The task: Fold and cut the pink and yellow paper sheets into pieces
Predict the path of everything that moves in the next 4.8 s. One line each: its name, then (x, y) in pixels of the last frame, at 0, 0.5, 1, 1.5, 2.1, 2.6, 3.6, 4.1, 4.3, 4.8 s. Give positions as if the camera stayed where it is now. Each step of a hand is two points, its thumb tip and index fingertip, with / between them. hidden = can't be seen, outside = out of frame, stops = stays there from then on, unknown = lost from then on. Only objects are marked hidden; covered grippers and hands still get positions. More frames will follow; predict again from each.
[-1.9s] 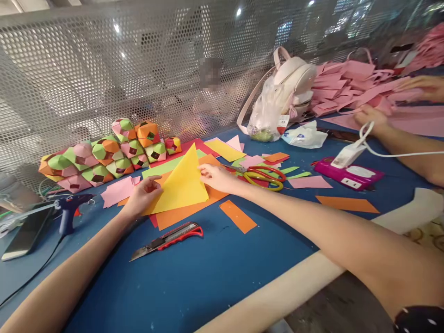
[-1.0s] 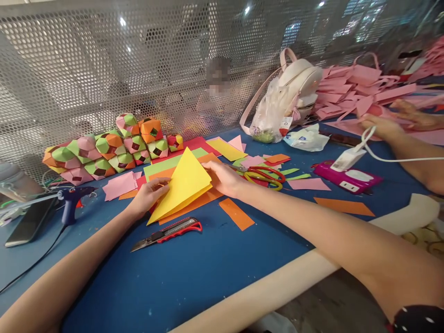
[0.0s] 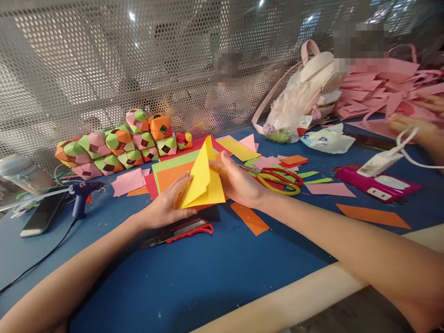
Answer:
large creased yellow paper sheet: (204, 179) (193, 178) (186, 181) (187, 184) (188, 185) (188, 184) (195, 188) (197, 190) stops
left hand: (192, 212)/(194, 176) (187, 198)/(194, 183) (165, 179)/(167, 175) (164, 177)/(167, 174) (156, 171)/(155, 172) (155, 168)/(152, 170) (171, 201)/(174, 204) (172, 206)/(175, 208) (172, 206)/(175, 209) (174, 210)/(176, 214)
right hand: (218, 152)/(191, 164) (204, 173)/(194, 167) (217, 178)/(211, 172) (201, 170)/(199, 163) (196, 168)/(203, 166) (201, 169)/(208, 165) (226, 184)/(221, 188) (229, 183)/(227, 188) (230, 188)/(230, 194) (231, 189)/(231, 194)

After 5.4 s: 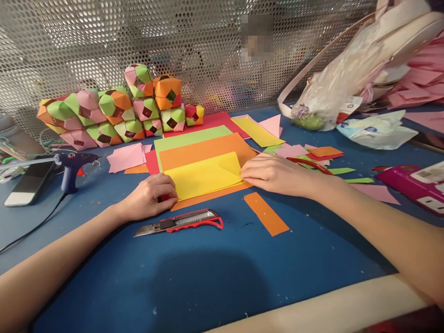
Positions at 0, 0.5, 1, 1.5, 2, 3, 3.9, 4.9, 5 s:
large creased yellow paper sheet: (205, 177) (205, 176) (204, 169) (201, 162) (180, 159) (135, 127) (134, 188) (143, 183) (145, 185)
left hand: (177, 198)/(177, 203) (178, 200)/(178, 200) (173, 189)/(176, 189) (167, 172)/(170, 171) (189, 166)/(189, 164) (117, 141)/(126, 142) (122, 172)/(128, 177) (131, 167)/(129, 176) (132, 166)/(130, 174)
right hand: (244, 177)/(243, 183) (255, 173)/(241, 181) (241, 182)/(246, 183) (237, 171)/(240, 179) (218, 185)/(222, 195) (198, 129)/(179, 115) (166, 140)/(187, 152) (167, 142)/(175, 149) (170, 140)/(178, 147)

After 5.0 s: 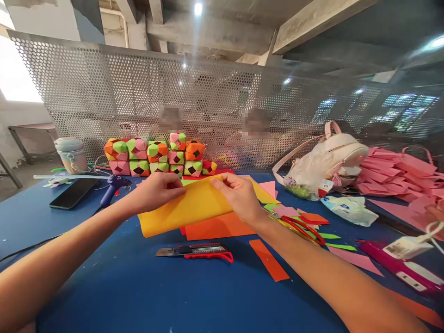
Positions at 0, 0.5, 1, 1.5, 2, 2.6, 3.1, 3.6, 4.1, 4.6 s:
large creased yellow paper sheet: (187, 205) (189, 215) (191, 219) (199, 216) stops
left hand: (185, 190)/(177, 196) (169, 207)/(168, 210) (169, 212)/(171, 212) (177, 208)/(177, 208) (178, 207)/(178, 209) (177, 206)/(178, 210) (175, 207)/(179, 209) (181, 209)/(184, 216) (199, 217)/(187, 213) (194, 236)/(192, 216)
right hand: (212, 180)/(212, 186) (208, 199)/(213, 205) (211, 205)/(209, 204) (217, 201)/(215, 192) (219, 201)/(215, 192) (219, 201)/(214, 192) (218, 202)/(216, 194) (220, 203)/(212, 204) (203, 209)/(213, 206) (213, 229)/(212, 208)

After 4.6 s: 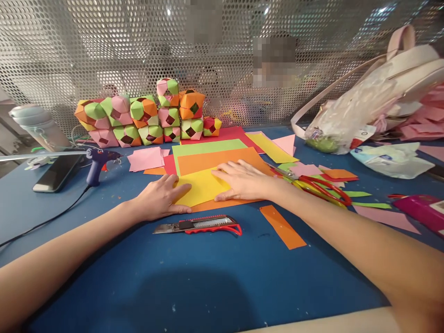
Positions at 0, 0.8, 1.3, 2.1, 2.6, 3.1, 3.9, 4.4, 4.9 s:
left hand: (192, 210)/(189, 188) (206, 202)/(189, 187) (195, 200)/(189, 183) (183, 201)/(183, 178) (201, 195)/(207, 192) (195, 202)/(183, 179) (189, 206)/(200, 211) (161, 213)/(167, 225) (159, 188)/(170, 192)
right hand: (214, 200)/(212, 176) (198, 196)/(210, 176) (205, 189)/(213, 176) (242, 173)/(228, 162) (191, 190)/(186, 174) (203, 187)/(209, 168) (209, 200)/(194, 205) (239, 192)/(227, 204) (233, 179)/(219, 184)

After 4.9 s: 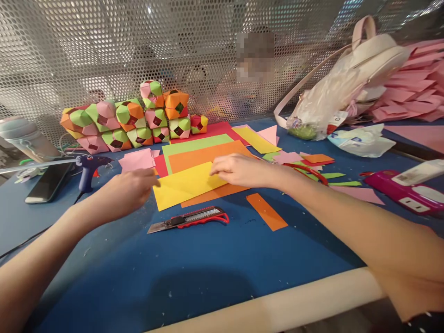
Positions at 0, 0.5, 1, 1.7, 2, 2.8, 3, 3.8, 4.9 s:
large creased yellow paper sheet: (189, 185) (188, 182) (190, 184) (195, 180) (193, 178) (198, 181) (198, 181) (206, 172) (207, 174)
red utility knife: (190, 220) (190, 220) (190, 220) (190, 220) (190, 220) (190, 220) (190, 220) (205, 195) (258, 166)
left hand: (150, 189)/(161, 192) (186, 194)/(183, 179) (183, 196)/(172, 177) (185, 197)/(178, 176) (185, 193)/(176, 175) (167, 204)/(169, 178) (155, 207)/(164, 181) (188, 186)/(184, 173) (193, 175)/(188, 174)
right hand: (219, 173)/(207, 179) (185, 190)/(185, 170) (201, 179)/(207, 161) (185, 196)/(184, 176) (183, 193)/(184, 174) (216, 180)/(219, 155) (229, 172)/(229, 152) (229, 197)/(216, 196) (264, 167)/(253, 167)

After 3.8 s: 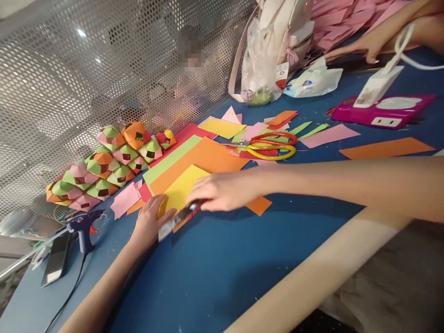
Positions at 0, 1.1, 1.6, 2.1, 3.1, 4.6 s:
red utility knife: (183, 216) (229, 159) (234, 164) (241, 169) (242, 172) (242, 179)
left hand: (173, 209)/(168, 197) (175, 195)/(173, 195) (173, 195)/(171, 188) (182, 205)/(189, 194) stops
right hand: (202, 208)/(193, 212) (232, 158)/(225, 161) unknown

